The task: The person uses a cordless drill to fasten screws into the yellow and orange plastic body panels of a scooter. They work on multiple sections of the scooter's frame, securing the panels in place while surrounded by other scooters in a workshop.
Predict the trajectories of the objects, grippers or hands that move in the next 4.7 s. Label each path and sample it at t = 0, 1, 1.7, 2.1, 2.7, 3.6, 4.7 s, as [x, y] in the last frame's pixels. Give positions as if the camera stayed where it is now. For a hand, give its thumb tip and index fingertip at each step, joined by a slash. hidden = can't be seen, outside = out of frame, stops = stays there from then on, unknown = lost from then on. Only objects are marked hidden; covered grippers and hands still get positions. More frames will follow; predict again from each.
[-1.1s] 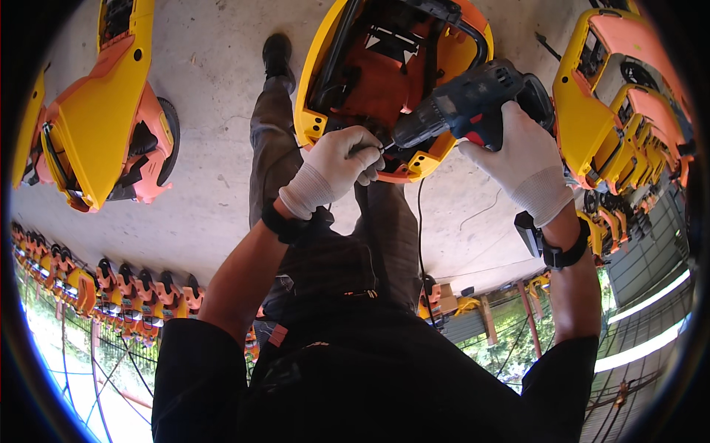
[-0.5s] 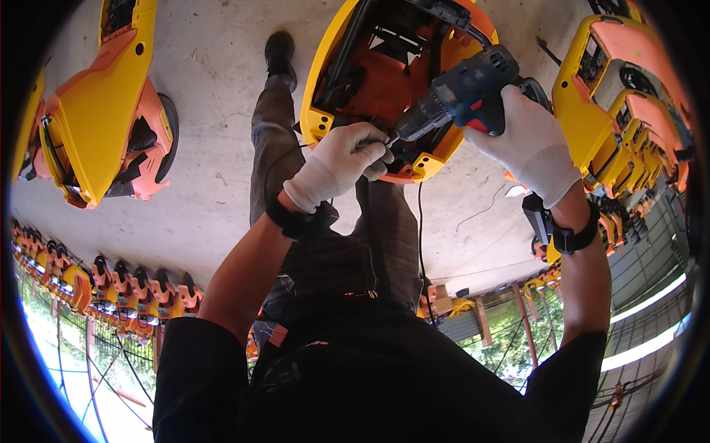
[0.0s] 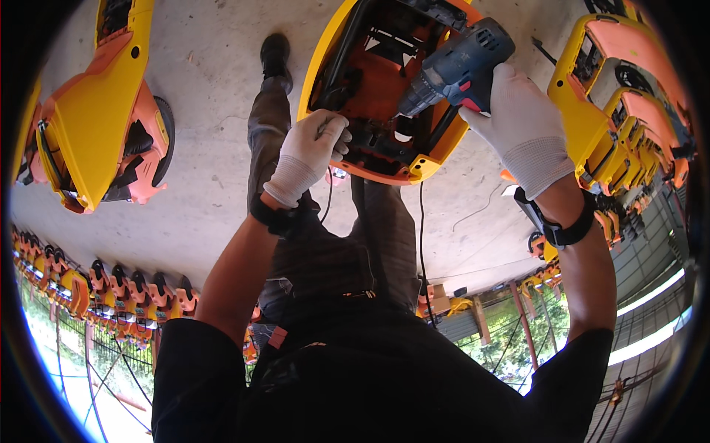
dark blue cordless drill: [464, 66] [399, 63] [405, 61] [405, 62] [411, 53] [412, 56] [505, 153]
right hand: [470, 108]/[502, 83] [426, 101]/[427, 64] [433, 102]/[427, 75] [432, 107]/[425, 79] [429, 107]/[422, 84] [428, 110]/[423, 88] [505, 189]/[526, 167]

